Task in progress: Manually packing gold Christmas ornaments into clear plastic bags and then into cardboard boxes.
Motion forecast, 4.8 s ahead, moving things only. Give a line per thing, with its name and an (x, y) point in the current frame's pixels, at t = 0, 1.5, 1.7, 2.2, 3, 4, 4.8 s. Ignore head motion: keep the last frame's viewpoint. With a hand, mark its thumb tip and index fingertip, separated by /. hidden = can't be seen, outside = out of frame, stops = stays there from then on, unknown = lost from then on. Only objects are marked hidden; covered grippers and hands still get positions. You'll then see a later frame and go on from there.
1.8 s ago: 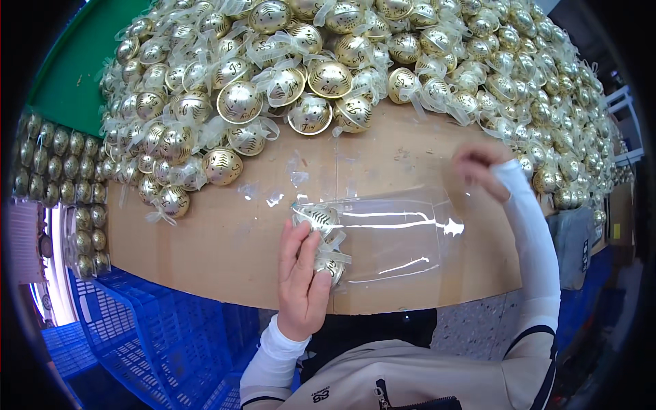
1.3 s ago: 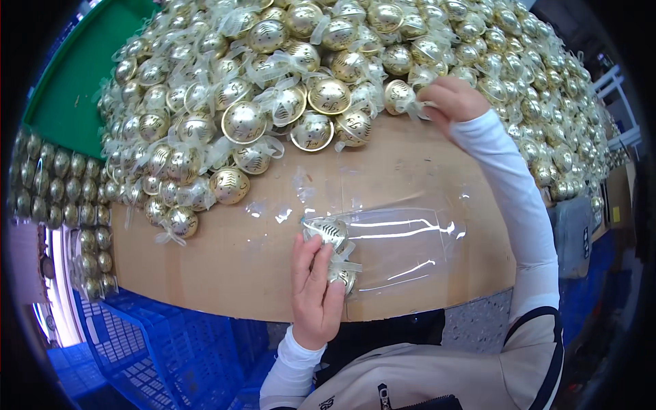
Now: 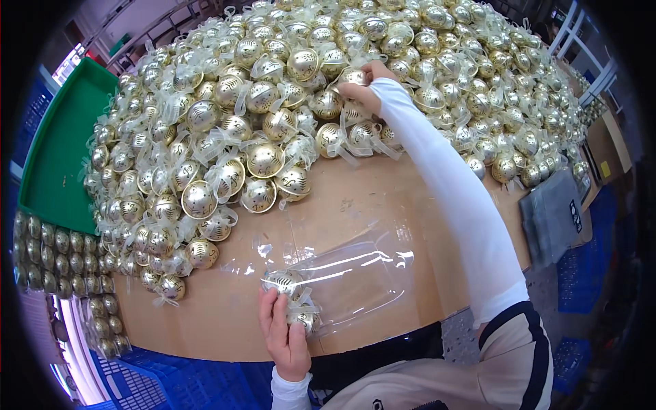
gold ornament with ribbon: (354, 82) (373, 266) (377, 270) (349, 288) (318, 269) stops
gold ornament with ribbon: hidden hidden hidden hidden (427, 100) (417, 230) (334, 307)
left hand: (294, 326)/(283, 297) (299, 308)/(281, 290) (303, 303)/(281, 288) (303, 302)/(286, 286) (318, 305)/(315, 286) (314, 301)/(313, 283) (319, 310)/(309, 289)
right hand: (335, 90)/(365, 74) (387, 276)/(366, 241) (391, 283)/(370, 250) (366, 297)/(337, 270) (422, 127)/(437, 102) (426, 242)/(415, 205) (353, 302)/(337, 282)

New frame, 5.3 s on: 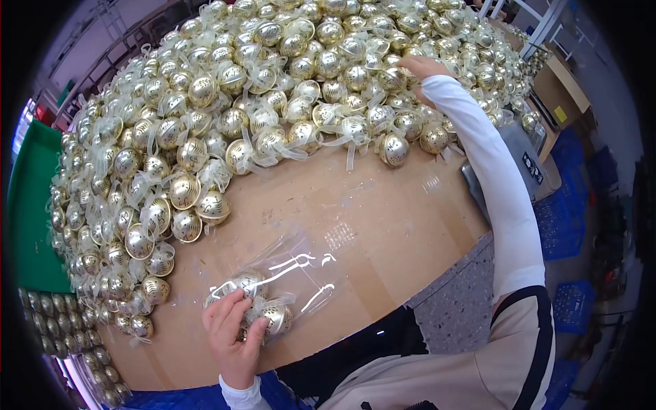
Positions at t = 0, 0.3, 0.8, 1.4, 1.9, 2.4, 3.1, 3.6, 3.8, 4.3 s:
gold ornament with ribbon: hidden hidden hidden (439, 33) (373, 202) (401, 193) (307, 265) (279, 263) stops
left hand: (264, 322)/(247, 304) (265, 325)/(247, 306) (262, 324)/(246, 307) (259, 329)/(245, 309) (258, 313)/(245, 296) (262, 317)/(248, 301) (274, 315)/(264, 294) (290, 316)/(277, 284) (290, 318)/(277, 287) (285, 319)/(277, 290)
right hand: (417, 81)/(403, 63) (393, 94)/(374, 71) (405, 55)/(411, 39) (424, 50)/(434, 25) (387, 218)/(369, 167) (405, 196)/(395, 170) (331, 273)/(301, 251) (320, 223)/(307, 214) (399, 61)/(397, 50) (400, 51)/(399, 29)

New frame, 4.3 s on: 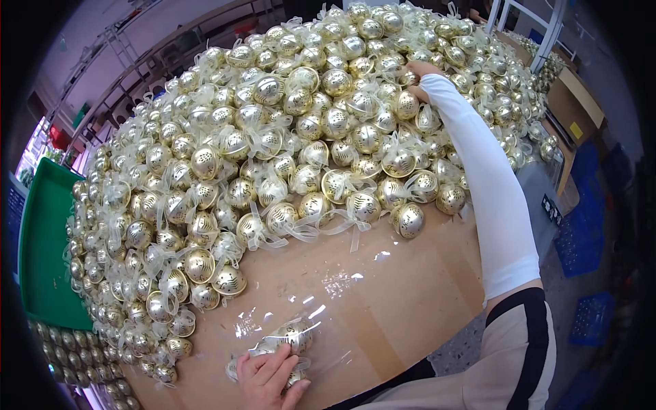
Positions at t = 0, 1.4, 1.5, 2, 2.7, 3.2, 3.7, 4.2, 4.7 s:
clear plastic box of gold ornaments: (287, 351) (287, 360) (288, 361) (292, 347) (309, 374) (302, 392) (295, 407) (288, 398) outside
gold ornament with ribbon: (293, 338) (293, 338) (293, 338) (294, 326) (292, 368) (282, 400) outside (267, 409) outside
gold ornament with ribbon: (408, 77) (345, 326) (334, 340) (323, 346) (321, 366) (316, 388) (313, 403) (303, 393) (294, 407)
left hand: (301, 383)/(293, 359) (300, 373)/(293, 353) (296, 370)/(293, 352) (297, 356)/(297, 338) (276, 405)/(256, 389) outside outside outside outside/(269, 407)
right hand: (412, 91)/(410, 65) (366, 341)/(333, 312) (360, 344)/(326, 322) (354, 337)/(345, 316) (403, 320)/(384, 294) (369, 379)/(349, 357) (361, 408)/outside (328, 405)/(309, 407) (294, 405)/(277, 401)

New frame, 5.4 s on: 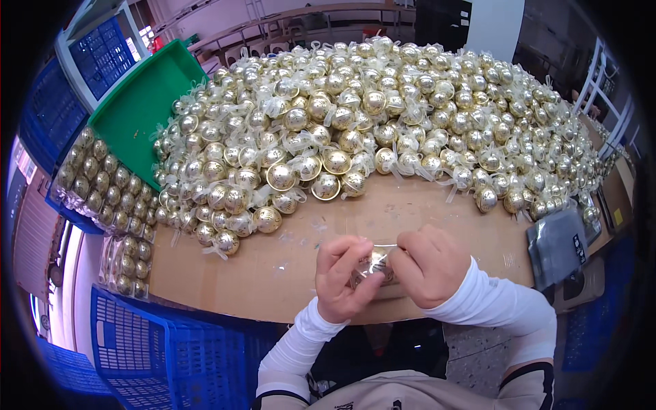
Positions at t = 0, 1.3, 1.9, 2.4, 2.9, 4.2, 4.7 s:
clear plastic box of gold ornaments: (377, 269) (392, 270) (390, 256) (300, 255) (94, 277) hidden hidden
gold ornament with ribbon: (363, 269) (381, 260) (369, 247) hidden hidden hidden hidden
gold ornament with ribbon: hidden (416, 260) (411, 241) hidden hidden hidden hidden
flat clear plastic box with black barcode label: hidden hidden hidden hidden hidden (558, 257) (467, 284)
left hand: (382, 277)/(373, 250) (377, 248)/(376, 222) (370, 214)/(375, 216) (333, 307)/(270, 274) (97, 293)/(81, 271) (198, 240)/(178, 211) (435, 274)/(437, 257)
right hand: (399, 267)/(406, 260) (402, 234)/(408, 227) (414, 235)/(402, 215) (326, 297)/(327, 236) (340, 301)/(332, 288) (572, 263)/(588, 261) (486, 292)/(488, 276)

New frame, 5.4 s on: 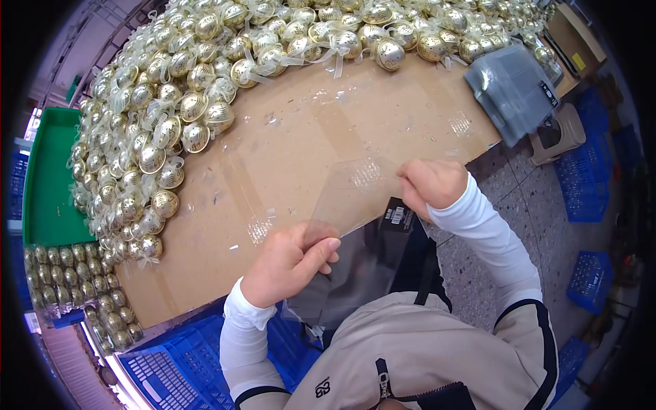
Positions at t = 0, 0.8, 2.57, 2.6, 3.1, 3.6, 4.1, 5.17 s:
flat clear plastic box with black barcode label: (354, 236) (324, 254) (177, 336) (178, 338) (179, 335) (178, 326) (180, 330) (202, 285)
left hand: (332, 242)/(335, 240) (293, 263)/(299, 259) (169, 374)/(166, 364) (170, 375)/(167, 365) (170, 374)/(166, 365) (168, 369)/(164, 360) (169, 370)/(166, 359) (174, 318)/(177, 303)
right hand: (408, 179)/(406, 175) (426, 168)/(422, 165) (221, 244)/(206, 231) (228, 253)/(218, 243) (283, 291)/(252, 280) (238, 235)/(215, 214) (298, 293)/(264, 281) (356, 171)/(343, 148)

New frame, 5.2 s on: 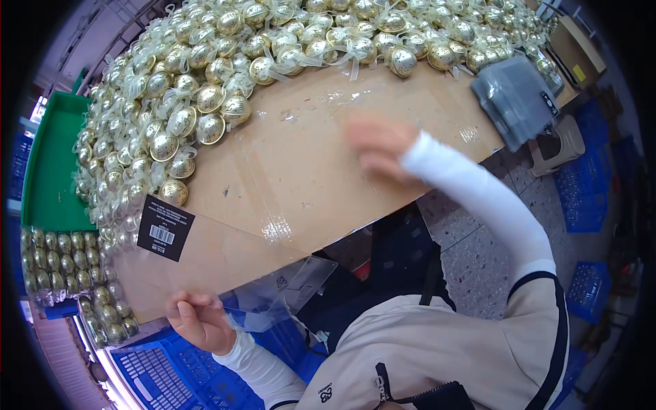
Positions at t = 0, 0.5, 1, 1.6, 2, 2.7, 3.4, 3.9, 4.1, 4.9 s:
flat clear plastic box with black barcode label: (210, 272) (219, 257) (285, 224) (338, 239) (335, 264) (330, 163) (330, 160) (250, 169) (312, 146) (341, 131)
left hand: (177, 305)/(182, 289) (183, 286)/(189, 270) (224, 244)/(233, 235) (309, 229)/(309, 227) (329, 252)/(321, 222) (317, 163)/(297, 149) (329, 172)/(290, 134) (250, 169)/(250, 141) (276, 164)/(275, 133) (326, 138)/(289, 102)
right hand: (375, 167)/(363, 145) (476, 216)/(474, 189) (477, 198)/(486, 160) (381, 169)/(387, 157) (392, 251)/(356, 238) (352, 186)/(381, 96) (344, 153)/(348, 113) (389, 173)/(386, 119) (421, 204)/(408, 167) (470, 179)/(454, 159)

